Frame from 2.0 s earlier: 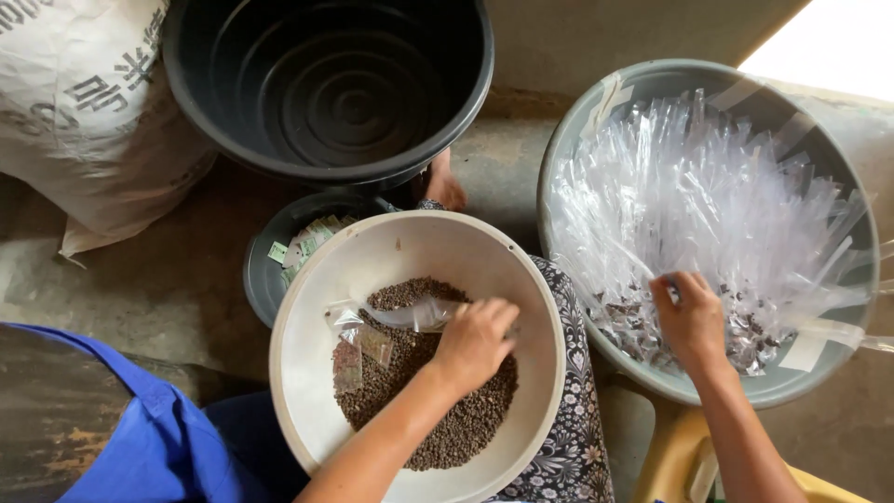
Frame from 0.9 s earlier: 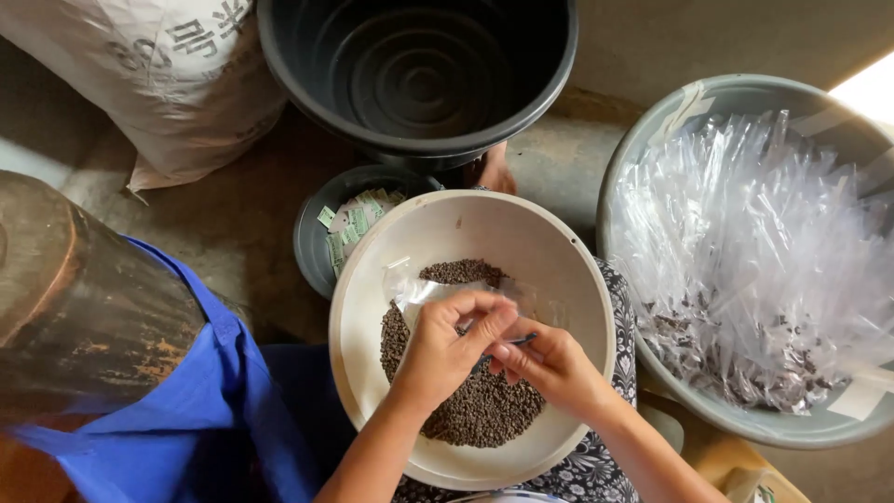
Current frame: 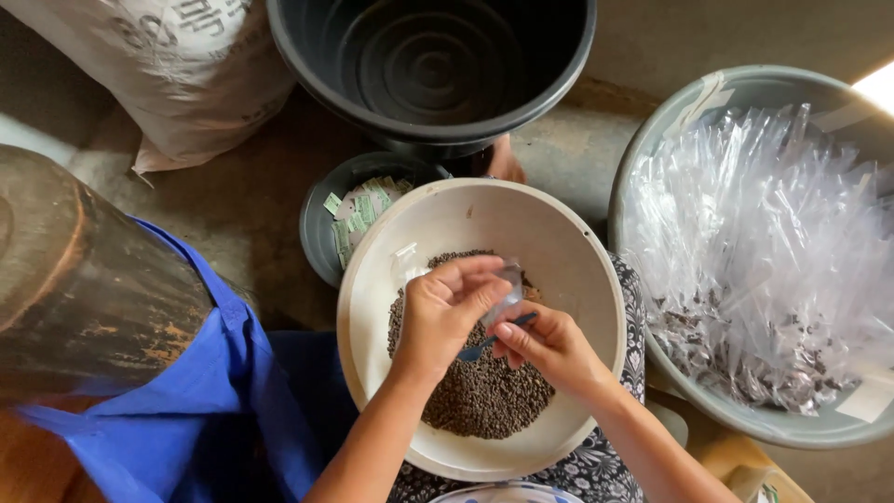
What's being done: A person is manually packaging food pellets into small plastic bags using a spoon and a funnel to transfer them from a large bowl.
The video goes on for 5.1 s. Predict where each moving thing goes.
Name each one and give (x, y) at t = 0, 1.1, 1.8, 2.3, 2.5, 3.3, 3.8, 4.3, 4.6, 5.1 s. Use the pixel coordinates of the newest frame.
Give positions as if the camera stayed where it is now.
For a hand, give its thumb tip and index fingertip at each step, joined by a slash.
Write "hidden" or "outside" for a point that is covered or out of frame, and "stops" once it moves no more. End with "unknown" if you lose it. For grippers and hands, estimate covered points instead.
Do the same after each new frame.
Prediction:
small blue plastic spoon: (492, 340) (618, 289) (622, 332) (565, 294) (572, 315) (641, 337) hidden hidden hidden hidden
narrow clear plastic bag: (503, 291) (539, 375) (531, 300) (532, 287) (527, 309) (575, 275) (650, 224) hidden hidden hidden
narrow clear plastic bag: hidden hidden hidden hidden hidden (498, 292) (470, 288) (461, 287) (532, 288) (530, 335)
left hand: (510, 286)/(502, 262) (558, 341)/(539, 315) (508, 278)/(508, 275) (529, 311)/(532, 304) (533, 346)/(527, 329) (527, 228)/(536, 225) (532, 321)/(552, 317) (548, 320)/(550, 315) (557, 267)/(564, 256) (586, 350)/(576, 342)
right hand: (496, 328)/(494, 330) (630, 282)/(598, 283) (592, 336)/(577, 340) (537, 294)/(545, 303) (538, 324)/(535, 318) (622, 340)/(615, 331) (630, 263)/(659, 235) (633, 232)/(660, 228) (691, 220)/(697, 212) (510, 339)/(499, 341)

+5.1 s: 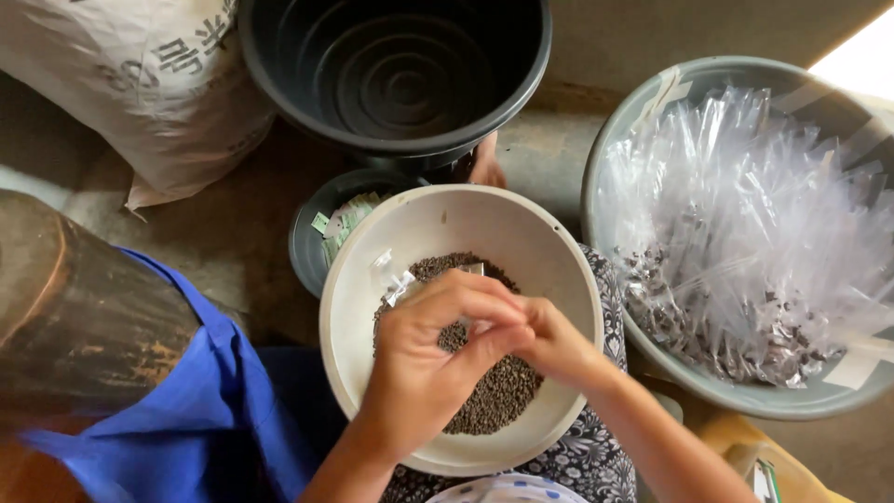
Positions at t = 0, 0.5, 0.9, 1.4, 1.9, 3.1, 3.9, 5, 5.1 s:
small blue plastic spoon: hidden (533, 314) (544, 309) (627, 267) hidden (680, 271) (512, 306) (630, 264) (647, 258)
narrow clear plastic bag: (482, 324) (467, 374) (489, 355) (543, 293) (531, 280) (630, 223) hidden hidden hidden
narrow clear plastic bag: hidden (453, 274) (453, 274) (453, 274) (453, 274) hidden hidden (546, 312) (557, 280)
left hand: (530, 333)/(520, 326) (513, 378)/(490, 369) (520, 320)/(492, 294) (501, 327)/(506, 352) (512, 307)/(524, 313) (519, 268)/(528, 268) (477, 350)/(441, 338) (546, 336)/(549, 340) (512, 319)/(511, 342)
right hand: (482, 335)/(473, 339) (528, 293)/(525, 319) (537, 306)/(519, 300) (597, 260)/(588, 270) (532, 275)/(528, 295) (659, 260)/(656, 273) (507, 313)/(500, 326) (560, 293)/(556, 305) (621, 247)/(619, 275)

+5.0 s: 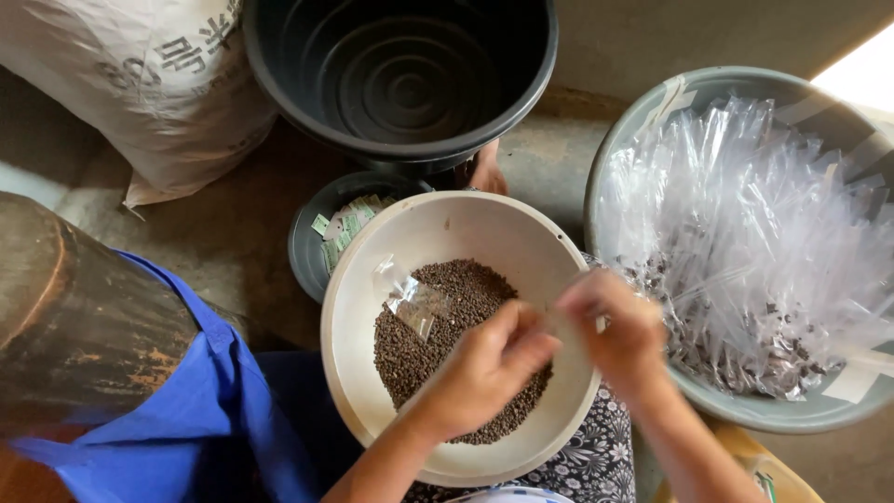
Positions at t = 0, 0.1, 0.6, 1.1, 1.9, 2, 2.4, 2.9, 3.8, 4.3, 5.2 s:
small blue plastic spoon: (636, 273) (653, 267) (566, 360) (546, 331) (647, 312) (634, 314) (579, 326) (590, 353) (524, 299) (576, 295) (495, 389)
narrow clear plastic bag: (555, 324) (566, 292) (502, 288) (512, 328) (581, 238) (677, 243) hidden hidden hidden hidden hidden
narrow clear plastic bag: (411, 299) (411, 299) (411, 299) (411, 299) (411, 299) (393, 265) (509, 340) (453, 304) (459, 320) (502, 343) (552, 286)
left hand: (552, 346)/(554, 349) (517, 328)/(516, 351) (515, 313)/(512, 279) (523, 327)/(522, 307) (444, 275)/(449, 257) (417, 305)/(430, 303) (533, 334)/(530, 323) (397, 231)/(393, 228) (541, 346)/(464, 311) (565, 350)/(540, 316) (482, 289)/(488, 275)
right hand: (564, 302)/(561, 314) (627, 257)/(625, 285) (535, 363)/(522, 366) (518, 339)/(518, 339) (631, 294)/(621, 297) (675, 280)/(680, 286) (537, 343)/(529, 338) (556, 360)/(548, 353) (517, 297)/(528, 311) (590, 278)/(560, 297) (520, 369)/(488, 365)

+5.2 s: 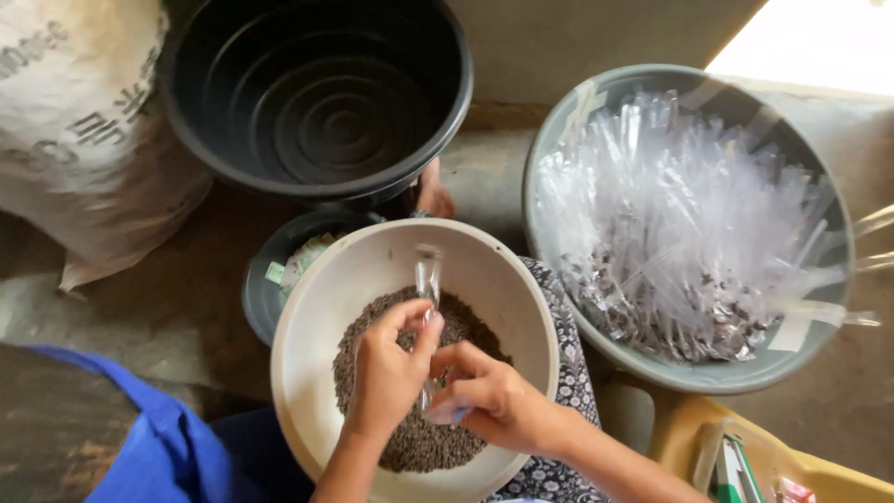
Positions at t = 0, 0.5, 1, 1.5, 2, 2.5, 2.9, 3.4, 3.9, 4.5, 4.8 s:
small blue plastic spoon: (460, 414) (470, 348) (467, 377) (431, 376) (391, 375) stops
narrow clear plastic bag: (427, 321) (445, 336) (420, 327) (628, 263) hidden hidden hidden hidden hidden hidden hidden
stack of empty plastic bags: hidden outside outside outside outside outside outside (724, 443) (493, 381) (478, 368) (466, 333)
clear wrapper with orange print: hidden outside outside outside outside outside outside (727, 446) (485, 391) (462, 368) (472, 296)
left hand: (424, 319)/(431, 304) (444, 331)/(435, 315) (383, 294)/(390, 297) (401, 337)/(396, 314) (394, 397)/(395, 371) (373, 416)/(372, 383) (402, 431)/(399, 404) (491, 438)/(489, 419) (483, 381)/(503, 376) (479, 371)/(498, 350) (455, 375)/(471, 364)
right hand: (471, 391)/(438, 393) (449, 359)/(448, 360) (451, 363)/(456, 372) (619, 297)/(624, 304) (595, 353)/(578, 363) outside outside (747, 368)/(756, 356) (509, 311)/(508, 291) (516, 262)/(518, 268) (537, 233)/(546, 226)

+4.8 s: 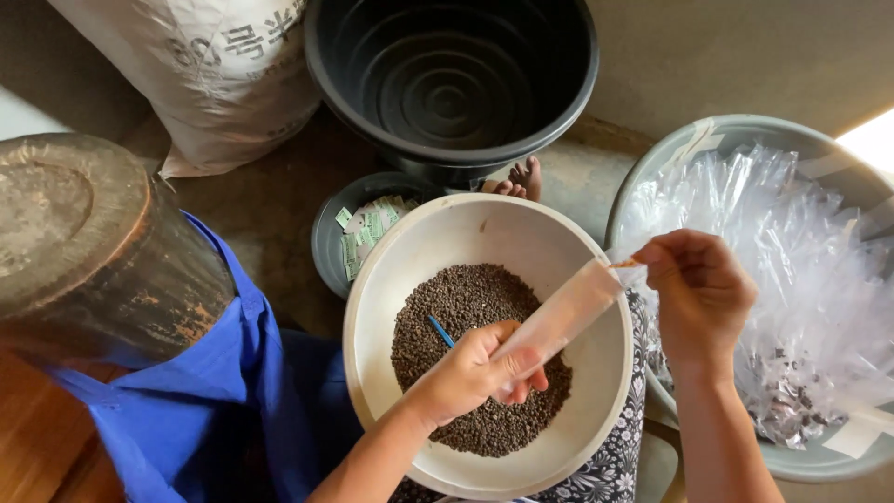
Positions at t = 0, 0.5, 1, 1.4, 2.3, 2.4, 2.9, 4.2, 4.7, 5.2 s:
stack of empty plastic bags: (556, 323) (488, 265) (478, 300) (478, 300) (478, 300) (478, 300) (478, 300) (478, 300) (474, 287) (492, 309)
clear wrapper with orange print: (603, 284) (738, 235) (565, 396) (462, 413) (458, 390) (456, 386) (379, 452) hidden hidden hidden
left hand: (537, 357)/(549, 354) (459, 290)/(460, 293) (592, 414)/(596, 333) (485, 313)/(485, 340) (491, 376)/(479, 366) (487, 366)/(477, 376) (437, 391)/(435, 395) (295, 465)/(305, 463) (483, 285)/(492, 287) (520, 304)/(507, 271)
right hand: (650, 249)/(663, 245) (813, 268)/(854, 238) (574, 382)/(580, 383) (482, 431)/(470, 415) (521, 362)/(507, 357) (524, 375)/(509, 356) (472, 405)/(449, 384) (535, 364)/(528, 352) (600, 318)/(604, 304) (523, 323)/(548, 275)

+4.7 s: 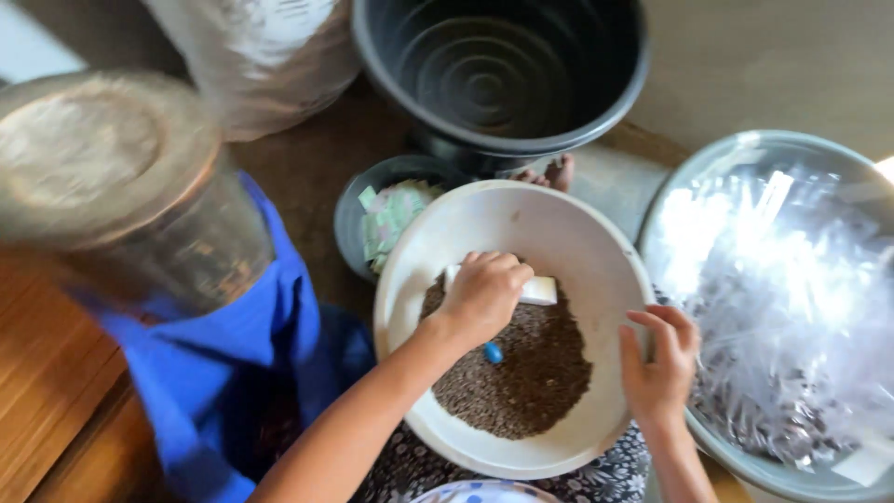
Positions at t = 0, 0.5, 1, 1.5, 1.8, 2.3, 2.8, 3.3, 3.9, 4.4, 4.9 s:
stack of empty plastic bags: (503, 285) (523, 308) (551, 316) (544, 329) (540, 354) (564, 360) (541, 348) (574, 308) (630, 305) (596, 338) (555, 301)
left hand: (513, 283)/(522, 287) (554, 306)/(543, 272) (561, 311)/(562, 293) (561, 266)/(535, 307) (577, 300)/(578, 321) (542, 308)/(549, 318) (538, 289)/(538, 316) (563, 249)/(540, 280) (570, 259)/(582, 295) (638, 288)/(635, 300) (600, 273)/(601, 288)
right hand: (629, 329)/(633, 316) (554, 326)/(583, 280) (572, 325)/(560, 302) (551, 318)/(568, 332) (519, 310)/(528, 334) (535, 285)/(548, 311) (572, 282)/(588, 315) (664, 255)/(643, 240) (534, 286)/(547, 323) (601, 313)/(595, 249) (564, 295)/(564, 314)

